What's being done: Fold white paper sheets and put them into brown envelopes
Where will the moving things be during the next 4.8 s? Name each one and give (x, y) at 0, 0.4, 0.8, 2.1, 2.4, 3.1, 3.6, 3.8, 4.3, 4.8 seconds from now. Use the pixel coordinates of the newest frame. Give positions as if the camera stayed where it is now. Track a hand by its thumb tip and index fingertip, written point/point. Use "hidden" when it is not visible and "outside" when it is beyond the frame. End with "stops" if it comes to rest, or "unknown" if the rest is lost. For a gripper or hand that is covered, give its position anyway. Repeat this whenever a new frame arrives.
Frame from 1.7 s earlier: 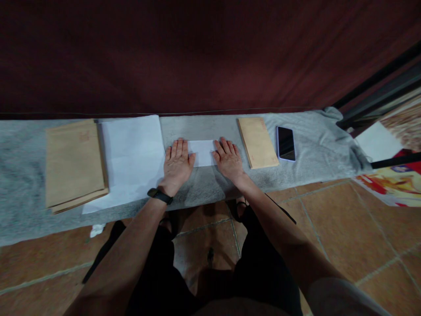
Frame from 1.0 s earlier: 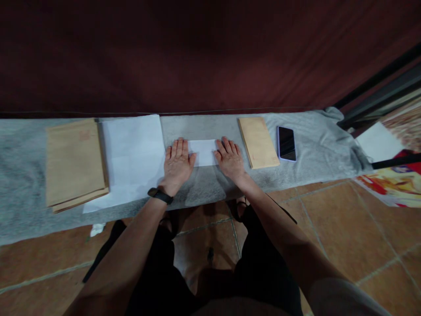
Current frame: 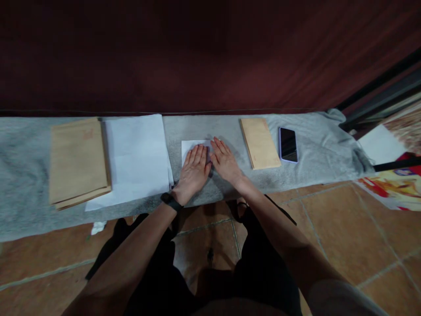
left hand: (208, 164)/(205, 149) (207, 165)/(204, 150) (206, 165)/(201, 149) (207, 165)/(199, 149) (212, 168)/(202, 150) (211, 167)/(204, 150) (207, 167)/(204, 150) (209, 167)/(204, 151) (208, 167)/(211, 158) (206, 163)/(209, 152)
right hand: (211, 155)/(210, 142) (209, 159)/(208, 147) (214, 156)/(214, 144) (218, 155)/(221, 150) (220, 154)/(220, 150) (216, 150)/(214, 138) (206, 160)/(208, 147) (214, 156)/(216, 144) (222, 150)/(220, 146) (216, 143)/(214, 150)

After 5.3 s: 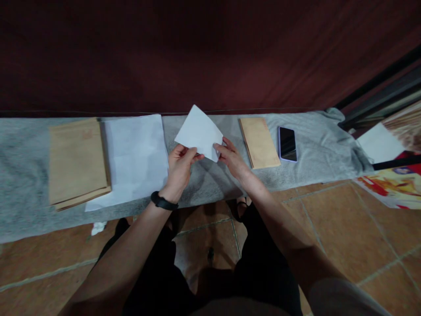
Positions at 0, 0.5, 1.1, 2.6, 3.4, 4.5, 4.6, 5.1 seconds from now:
folded white paper sheet: (199, 134) (204, 153) stops
left hand: (199, 150)/(195, 151) (190, 161)/(185, 144) (194, 162)/(193, 154) (201, 160)/(194, 145) (198, 158)/(190, 144) (202, 162)/(200, 147) (202, 162)/(199, 147) (201, 162)/(194, 147)
right hand: (216, 145)/(217, 138) (221, 157)/(221, 143) (201, 165)/(199, 153) (217, 154)/(219, 142) (222, 152)/(223, 140) (204, 160)/(205, 147) (205, 160)/(206, 147) (214, 157)/(216, 144)

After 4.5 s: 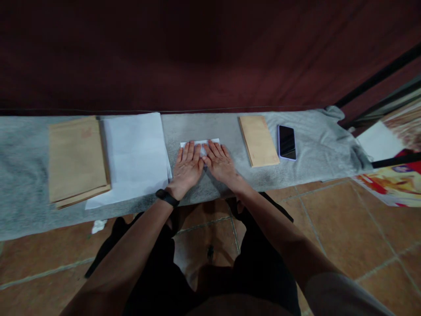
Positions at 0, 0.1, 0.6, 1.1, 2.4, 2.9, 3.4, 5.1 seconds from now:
brown paper envelope: (77, 158) (77, 158) (77, 158) (77, 158) (78, 156) (77, 157) (85, 121) (207, 159)
left hand: (201, 160)/(199, 146) (201, 160)/(198, 146) (200, 160)/(193, 145) (197, 161)/(191, 146) (91, 167)/(55, 169) (98, 163)/(57, 162) (102, 139)/(88, 144) (208, 185)/(207, 145)
right hand: (204, 158)/(204, 146) (204, 158)/(205, 145) (213, 155)/(215, 142) (203, 158)/(202, 145) (202, 163)/(199, 150) (202, 163)/(200, 151) (201, 161)/(198, 151) (224, 150)/(221, 148)

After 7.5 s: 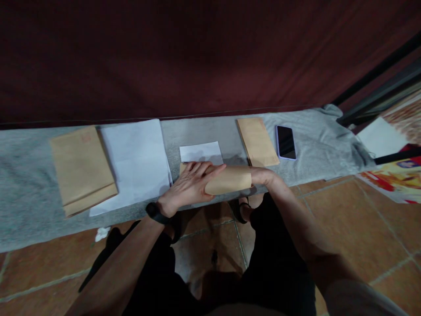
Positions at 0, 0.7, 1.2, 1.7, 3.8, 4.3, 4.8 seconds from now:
folded white paper sheet: (201, 154) (201, 159) (201, 158) (220, 130) hidden hidden hidden
brown paper envelope: (217, 180) (166, 152) (164, 156) (160, 154) (191, 158) (192, 156) (203, 135)
left hand: (212, 193)/(225, 167) (173, 170)/(160, 134) (168, 175)/(159, 140) (166, 173)/(154, 138) (190, 176)/(191, 143) (192, 175)/(192, 143) (195, 155)/(172, 133)
right hand: (236, 180)/(230, 177) (217, 159)/(223, 156) (213, 162)/(219, 156) (235, 136)/(242, 137) (212, 156)/(214, 160) (219, 154)/(222, 143) (225, 152)/(228, 149)

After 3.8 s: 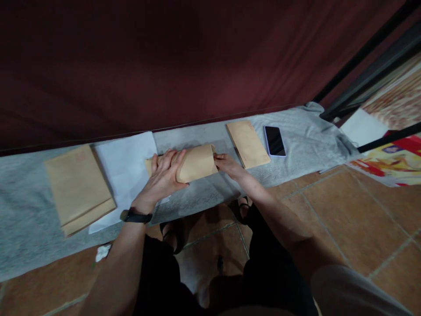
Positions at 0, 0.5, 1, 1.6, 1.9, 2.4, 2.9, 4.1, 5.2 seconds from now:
brown paper envelope: (185, 166) (187, 164) (195, 143) (189, 151) (189, 154) (195, 158) stops
left hand: (186, 183)/(184, 151) (188, 182)/(184, 151) (188, 162)/(164, 143) (201, 171)/(193, 160) (199, 175)/(193, 162) (191, 170)/(184, 163) (201, 164)/(202, 151) (215, 179)/(216, 166) (206, 184)/(216, 174)
right hand: (205, 161)/(208, 165) (212, 159)/(214, 148) (218, 156)/(220, 153) (215, 162)/(215, 160) (220, 160)/(218, 157) (205, 176)/(202, 162) (205, 176)/(201, 162) (217, 161)/(211, 160) (192, 151)/(189, 142)

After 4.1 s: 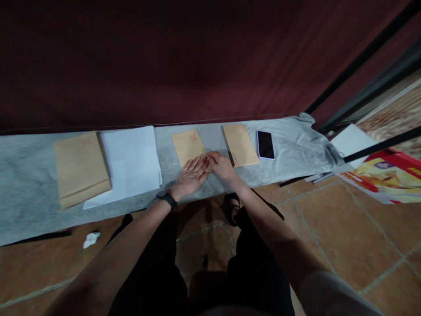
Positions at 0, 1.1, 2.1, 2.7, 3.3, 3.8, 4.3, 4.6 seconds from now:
left hand: (206, 174)/(208, 163) (196, 177)/(207, 169) (193, 178)/(201, 172) (192, 178)/(199, 175) (190, 184)/(198, 180) (198, 173)/(197, 162) (194, 157)/(190, 146) (192, 150)/(190, 141)
right hand: (209, 158)/(204, 156) (188, 147)/(186, 139) (202, 164)/(199, 159) (200, 159)/(197, 160) (190, 168)/(186, 163) (190, 156)/(189, 148) (193, 150)/(195, 141) (195, 148)/(197, 140)

